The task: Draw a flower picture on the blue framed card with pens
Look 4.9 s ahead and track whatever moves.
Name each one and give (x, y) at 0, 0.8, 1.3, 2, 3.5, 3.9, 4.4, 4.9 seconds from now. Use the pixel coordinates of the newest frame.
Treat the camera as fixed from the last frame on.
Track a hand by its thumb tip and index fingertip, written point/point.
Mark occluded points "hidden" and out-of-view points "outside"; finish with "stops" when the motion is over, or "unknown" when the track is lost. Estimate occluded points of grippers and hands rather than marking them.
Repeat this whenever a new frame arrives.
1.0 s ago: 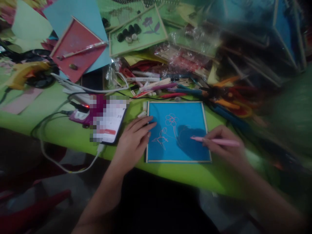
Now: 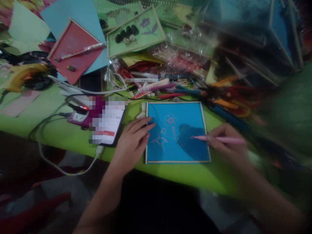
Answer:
pink pen: (219, 140) (220, 138) (220, 139) (226, 138) (225, 139) (225, 137) (226, 137) (228, 138)
right hand: (206, 136)/(210, 140) (206, 135)/(211, 139) (206, 135)/(212, 139) (211, 134)/(218, 139) (210, 134)/(215, 140) (212, 132)/(218, 138) (213, 132)/(219, 138) (215, 134)/(220, 139)

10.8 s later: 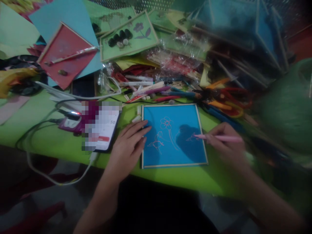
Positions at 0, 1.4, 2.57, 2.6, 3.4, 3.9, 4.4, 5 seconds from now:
pink pen: (218, 138) (217, 140) (216, 142) (216, 142) (212, 146) (214, 145) (218, 141) (222, 141)
right hand: (205, 134)/(212, 139) (203, 137)/(208, 142) (202, 139)/(208, 143) (202, 139)/(208, 143) (199, 145)/(204, 148) (200, 142)/(206, 146) (204, 138)/(210, 143) (208, 138)/(214, 142)

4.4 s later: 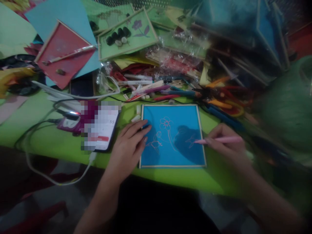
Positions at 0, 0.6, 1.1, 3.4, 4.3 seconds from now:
pink pen: (218, 140) (222, 140) (232, 132) hidden (230, 129)
left hand: (145, 137)/(153, 127) (144, 136)/(153, 127) (145, 136)/(151, 122) (132, 156)/(137, 158) unknown
right hand: (204, 137)/(210, 143) (208, 137)/(214, 141) (224, 128)/(228, 132) unknown

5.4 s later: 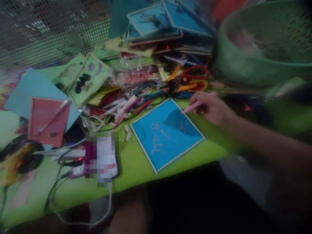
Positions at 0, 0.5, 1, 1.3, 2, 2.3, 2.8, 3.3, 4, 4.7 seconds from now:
pink pen: (198, 103) (198, 103) (198, 103) (197, 101) (176, 104) (176, 104) (175, 104) stops
right hand: (193, 96)/(194, 105) (193, 96)/(194, 105) (193, 98)/(194, 105) (191, 102)/(188, 103) (167, 107)/(171, 106) stops

